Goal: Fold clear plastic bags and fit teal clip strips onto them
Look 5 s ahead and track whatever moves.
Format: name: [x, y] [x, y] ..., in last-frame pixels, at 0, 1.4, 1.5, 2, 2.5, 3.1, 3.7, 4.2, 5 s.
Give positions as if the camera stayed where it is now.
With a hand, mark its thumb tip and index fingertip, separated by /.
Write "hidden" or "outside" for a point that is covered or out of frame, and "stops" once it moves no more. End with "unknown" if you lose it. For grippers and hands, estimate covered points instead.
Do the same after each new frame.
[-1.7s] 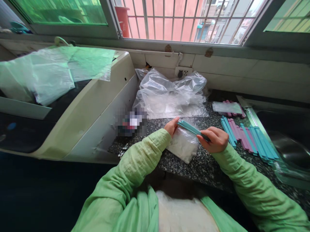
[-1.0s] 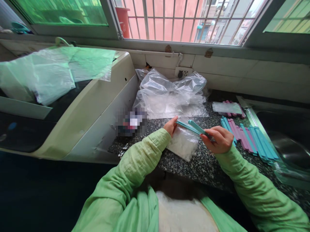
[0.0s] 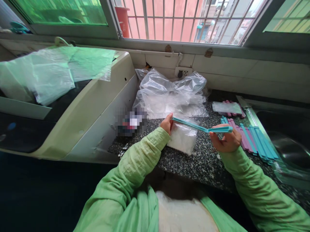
teal clip strip: [203, 129] [211, 125] [211, 125] [214, 131] [215, 131] [217, 126] [212, 130] [210, 131] [209, 129]
left hand: [173, 112]/[176, 113] [169, 111]/[173, 108] [169, 111]/[174, 108] [171, 112]/[175, 112] [176, 112]/[177, 114] [180, 117]/[183, 119] [183, 117]/[182, 119] [181, 117]/[180, 120] [181, 116]/[177, 118]
right hand: [210, 131]/[212, 131] [221, 127]/[218, 124] [221, 127]/[219, 124] [203, 130]/[206, 126] [203, 130]/[205, 127] [207, 124]/[209, 122] [202, 128]/[204, 127] [200, 129]/[202, 127] [201, 130]/[204, 125]

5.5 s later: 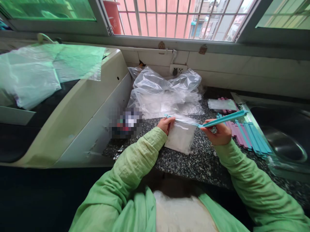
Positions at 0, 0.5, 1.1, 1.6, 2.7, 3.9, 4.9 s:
teal clip strip: [205, 125] [203, 125] [189, 119] [184, 120] [183, 121] [182, 121] [186, 132]
small folded clear plastic bag: [181, 135] [182, 136] [181, 137] [180, 137] [179, 137] [178, 138] [177, 145]
right hand: [201, 127]/[203, 123] [201, 127]/[201, 120] [199, 128]/[198, 122] [197, 128]/[195, 124] [195, 129]/[193, 124] [194, 129]/[192, 126] [186, 136]/[189, 138]

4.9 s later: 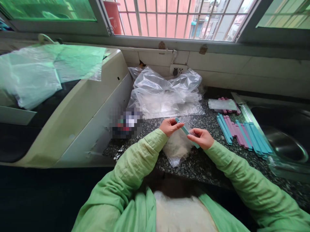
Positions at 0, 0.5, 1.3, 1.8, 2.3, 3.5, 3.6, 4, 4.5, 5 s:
teal clip strip: [186, 132] [186, 133] [186, 133] [185, 128] [191, 123] [199, 116] [199, 116] [199, 116] [204, 112] [201, 116]
small folded clear plastic bag: [177, 145] [176, 146] [176, 146] [178, 144] [186, 137] [192, 130] [192, 130] [192, 131] [196, 128] [195, 129]
left hand: [186, 124]/[178, 127] [186, 125]/[177, 128] [186, 125]/[176, 128] [185, 123]/[176, 126] [188, 128]/[181, 129] [188, 128]/[181, 132] [188, 128]/[181, 133] [187, 129]/[182, 133] [188, 129]/[177, 133] [187, 131]/[181, 133]
right hand: [186, 136]/[190, 138] [185, 137]/[189, 139] [185, 136]/[190, 139] [187, 133]/[190, 135] [195, 127]/[196, 129] [203, 121]/[204, 123] [204, 121]/[204, 123] [204, 121]/[204, 122] [208, 118]/[208, 119] [206, 121]/[207, 122]

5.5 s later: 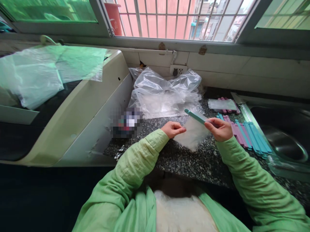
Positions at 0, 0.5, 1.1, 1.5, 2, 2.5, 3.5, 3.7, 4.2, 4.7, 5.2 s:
teal clip strip: [197, 118] [191, 125] [187, 118] [186, 118] [183, 111] [181, 110] [177, 106] [178, 108] [188, 123] [189, 120] [221, 94]
small folded clear plastic bag: [192, 132] [190, 138] [188, 131] [189, 131] [186, 126] [185, 123] [183, 119] [183, 121] [185, 131] [186, 131] [212, 109]
left hand: [190, 131]/[182, 134] [187, 129]/[182, 128] [181, 119]/[176, 118] [181, 119]/[175, 117] [175, 113]/[170, 114] [172, 112]/[169, 113] [168, 108]/[164, 110] [171, 111]/[167, 113] [185, 126]/[182, 123] [187, 126]/[181, 125] [205, 114]/[198, 115]
right hand: [204, 122]/[203, 123] [198, 128]/[199, 129] [194, 128]/[196, 128] [193, 127]/[195, 130] [192, 128]/[194, 130] [191, 129]/[193, 131] [192, 129]/[193, 131] [195, 126]/[196, 125] [197, 126]/[197, 121] [201, 124]/[201, 120] [226, 103]/[227, 101]

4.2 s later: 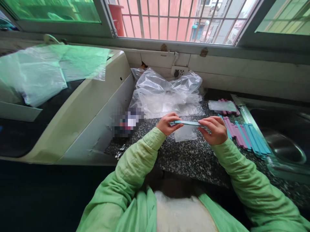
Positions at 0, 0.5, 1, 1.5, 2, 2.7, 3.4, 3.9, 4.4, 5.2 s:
teal clip strip: [188, 123] [189, 121] [220, 96] [238, 92] [228, 103] hidden hidden hidden hidden hidden
small folded clear plastic bag: [186, 131] [188, 132] [217, 111] [235, 97] [226, 102] [219, 105] stops
large crumpled clear plastic bag: [186, 84] [186, 84] [186, 84] [186, 84] [186, 84] [186, 84] [185, 85] [190, 81] [191, 64] [197, 111]
left hand: [186, 126]/[183, 124] [188, 126]/[182, 125] [205, 115]/[199, 116] [225, 95]/[218, 98] [217, 103]/[216, 104] [198, 108]/[199, 110] [179, 96]/[179, 96] [181, 94]/[182, 95] [179, 80]/[177, 83] [176, 119]/[174, 121]
right hand: [198, 127]/[197, 122] [201, 125]/[201, 121] [226, 105]/[227, 102] [240, 98]/[240, 98] [229, 108]/[230, 108] [219, 100]/[220, 101] [199, 81]/[198, 82] [205, 74]/[204, 74] [212, 68]/[212, 68] [220, 110]/[218, 110]

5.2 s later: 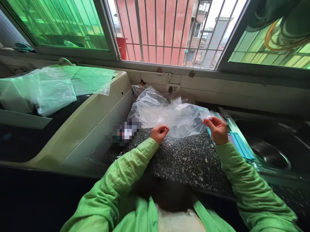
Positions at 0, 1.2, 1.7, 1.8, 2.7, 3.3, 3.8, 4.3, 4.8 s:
large crumpled clear plastic bag: [186, 121] [183, 130] [185, 139] [186, 139] [185, 138] [175, 130] [189, 126] [188, 125] [189, 122]
left hand: [170, 129]/[168, 130] [166, 128]/[164, 124] [167, 132]/[165, 132] [167, 132]/[165, 133] [160, 124]/[158, 131] [153, 116]/[152, 125] [162, 125]/[160, 125] [172, 134]/[169, 132] [170, 125]/[168, 127]
right hand: [205, 120]/[204, 120] [205, 127]/[205, 128] [208, 125]/[208, 128] [208, 125]/[209, 127] [211, 125]/[207, 127] [195, 138]/[194, 134] [204, 130]/[204, 130] [207, 127]/[208, 130] [200, 131]/[201, 128]

